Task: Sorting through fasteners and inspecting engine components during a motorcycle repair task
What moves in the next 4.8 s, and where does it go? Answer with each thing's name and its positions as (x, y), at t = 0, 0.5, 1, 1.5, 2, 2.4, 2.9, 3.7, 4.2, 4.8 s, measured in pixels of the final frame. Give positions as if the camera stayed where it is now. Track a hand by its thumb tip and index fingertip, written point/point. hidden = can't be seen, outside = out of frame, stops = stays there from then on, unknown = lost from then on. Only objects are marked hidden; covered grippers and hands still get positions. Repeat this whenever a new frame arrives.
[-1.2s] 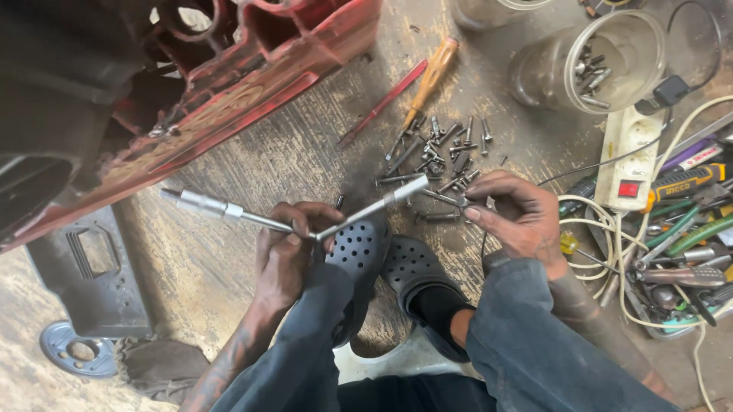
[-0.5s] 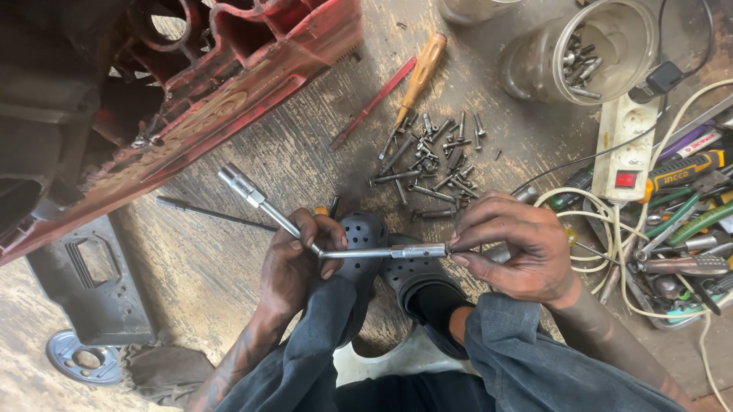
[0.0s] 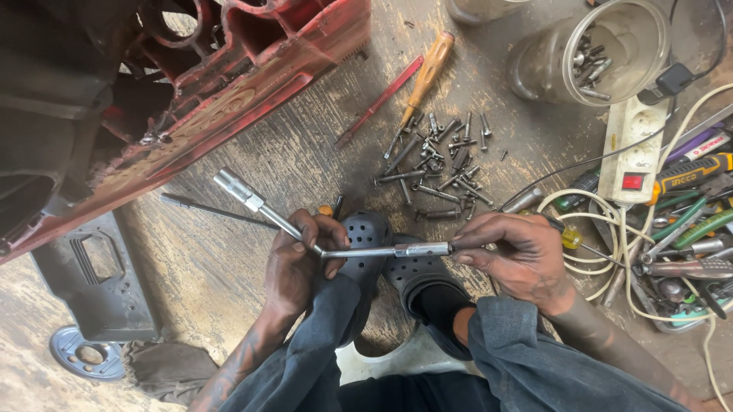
Y-shaped chrome socket wrench: (321, 252) (326, 253) (327, 249) (296, 236) (278, 229) (254, 216) (260, 209) stops
small steel bolt: (457, 247) (450, 256) (455, 246) (493, 168) (475, 144) (488, 150) (497, 167) (489, 163) (505, 167) (602, 117)
small steel bolt: (482, 140) (482, 140) (482, 140) (482, 140) (482, 140) (482, 140) (482, 140) (492, 165) (514, 174) (598, 121)
left hand: (305, 245)/(311, 245) (312, 242)/(319, 241) (313, 239)/(319, 238) (302, 227)/(295, 221) (285, 222)/(275, 213) (262, 222)/(242, 203) (289, 212)/(267, 188) (292, 217)/(277, 194) stops
right hand: (463, 256)/(461, 252) (455, 268)/(448, 262) (450, 253)/(449, 247) (481, 174)/(491, 160) (469, 153)/(470, 147) (492, 149)/(484, 142) (495, 163)/(500, 160) (481, 161)/(481, 159) (498, 172)/(516, 153) (595, 115)/(600, 114)

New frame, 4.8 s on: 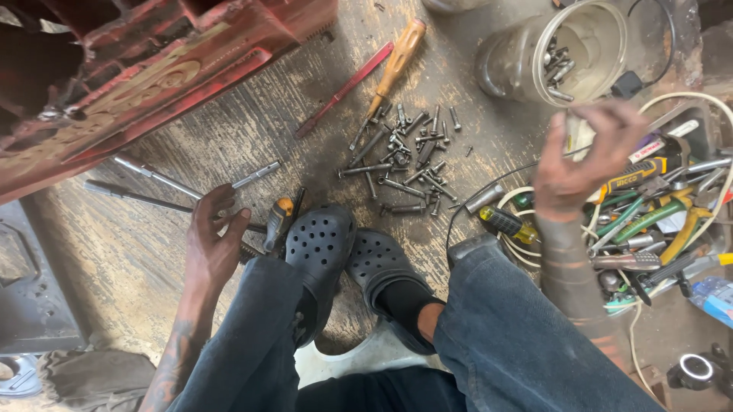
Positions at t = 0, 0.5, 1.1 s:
small steel bolt: (569, 118) (482, 149) (504, 170)
small steel bolt: (576, 121) (489, 154) (508, 176)
right hand: (563, 116)/(567, 115) (468, 146)/(472, 146) (481, 156)/(484, 156)

